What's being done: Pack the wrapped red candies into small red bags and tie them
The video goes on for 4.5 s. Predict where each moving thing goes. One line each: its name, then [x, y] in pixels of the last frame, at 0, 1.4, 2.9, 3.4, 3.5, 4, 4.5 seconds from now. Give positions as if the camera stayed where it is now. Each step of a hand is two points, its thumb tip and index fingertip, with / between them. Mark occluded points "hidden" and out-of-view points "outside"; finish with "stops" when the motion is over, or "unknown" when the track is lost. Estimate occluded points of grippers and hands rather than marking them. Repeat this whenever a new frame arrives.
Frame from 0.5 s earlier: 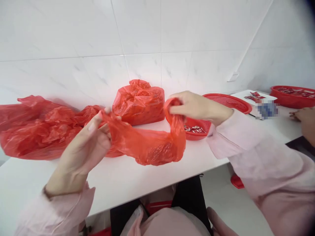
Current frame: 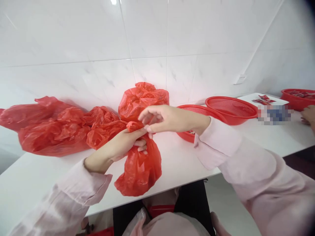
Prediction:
small red plastic bag: [140, 166] [131, 165] outside outside outside hidden hidden
small red plastic bag: hidden hidden hidden hidden hidden [103, 118] [147, 119]
open red bag of spare bags: [105, 134] [105, 134] [105, 134] [105, 134] [105, 134] [105, 134] [106, 143]
left hand: [152, 126]/[152, 138] [116, 150]/[128, 156] unknown
right hand: [146, 133]/[142, 127] [146, 136]/[150, 145] outside [118, 134]/[116, 136] [118, 133]/[115, 134] [118, 117]/[115, 116] [156, 103]/[152, 99]

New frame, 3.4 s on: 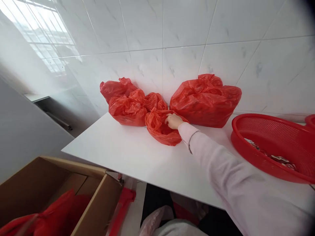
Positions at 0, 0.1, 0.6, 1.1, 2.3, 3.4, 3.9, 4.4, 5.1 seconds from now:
small red plastic bag: hidden hidden [167, 103] [216, 117] [238, 164] [241, 162] [233, 172] [242, 170] [222, 166]
handful of wrapped red candies: [253, 144] [253, 144] [253, 144] hidden [269, 137] [228, 166] stops
handful of wrapped red candies: [282, 161] [282, 161] [282, 161] [282, 161] [282, 161] [282, 161] [277, 162] [285, 153] [229, 167]
right hand: [169, 122]/[166, 123] [169, 121]/[166, 121] [180, 105]/[178, 104] [239, 102]/[233, 95] [264, 140]/[261, 138] [291, 185]/[265, 168] [288, 176]/[268, 154] [286, 160]/[280, 153] [257, 182]/[265, 183]

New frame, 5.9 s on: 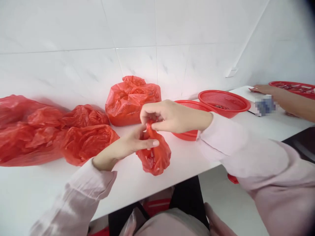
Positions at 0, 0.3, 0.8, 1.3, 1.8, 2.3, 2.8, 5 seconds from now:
small red plastic bag: [154, 152] [136, 164] [142, 156] [132, 175] [135, 165] [133, 170] [134, 166] outside
left hand: [159, 141]/[161, 131] [148, 129]/[146, 142] [142, 146]/[146, 150] [139, 159]/[148, 163] [118, 172]/[127, 172] [145, 149]/[138, 157] [136, 148]/[140, 155] outside
right hand: [154, 125]/[150, 125] [148, 139]/[146, 132] [145, 134]/[138, 132] [142, 154]/[146, 154] [154, 139]/[157, 141] [129, 138]/[137, 136] [153, 147]/[153, 147] [109, 148]/[109, 148]

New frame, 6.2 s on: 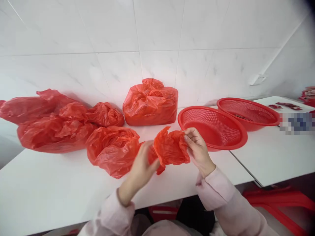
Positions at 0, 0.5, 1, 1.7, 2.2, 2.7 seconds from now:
red plastic colander basket: [248, 113] [248, 113] [248, 113] hidden hidden [228, 129]
red plastic colander basket: [213, 128] [213, 128] [213, 128] [213, 128] [231, 115] [255, 107]
small red plastic bag: [172, 147] [194, 149] [174, 148] [181, 166] [181, 166] [185, 170]
crumpled spare red plastic bag: [152, 157] [149, 128] hidden hidden hidden hidden
left hand: [158, 160]/[156, 145] [141, 139]/[150, 135] [158, 144]/[153, 129] [192, 142]/[183, 133] [215, 127]/[210, 121] [196, 147]/[195, 150]
right hand: [185, 136]/[188, 136] [203, 148]/[206, 146] [199, 151]/[196, 149] unknown

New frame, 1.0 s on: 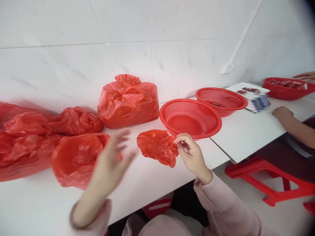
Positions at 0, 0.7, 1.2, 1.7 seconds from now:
red plastic colander basket: [221, 101] hidden hidden [208, 117]
red plastic colander basket: [190, 119] [190, 119] [207, 105] [225, 95]
small red plastic bag: [157, 146] [165, 163] [165, 163] [169, 166]
left hand: [134, 147]/[129, 132] [173, 137]/[166, 128] [194, 119]/[190, 113] [178, 142]/[178, 144]

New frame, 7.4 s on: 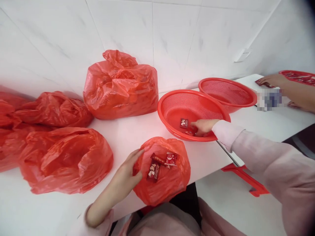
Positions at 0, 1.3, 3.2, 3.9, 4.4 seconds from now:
small red plastic bag: [161, 170] hidden outside [128, 210] [125, 207]
pair of wrapped red candies: [188, 126] [181, 119] hidden hidden hidden
right hand: [197, 136]/[193, 132] [182, 127]/[178, 118] [49, 227]/[69, 225] [131, 176]/[122, 170] [147, 174]/[147, 177]

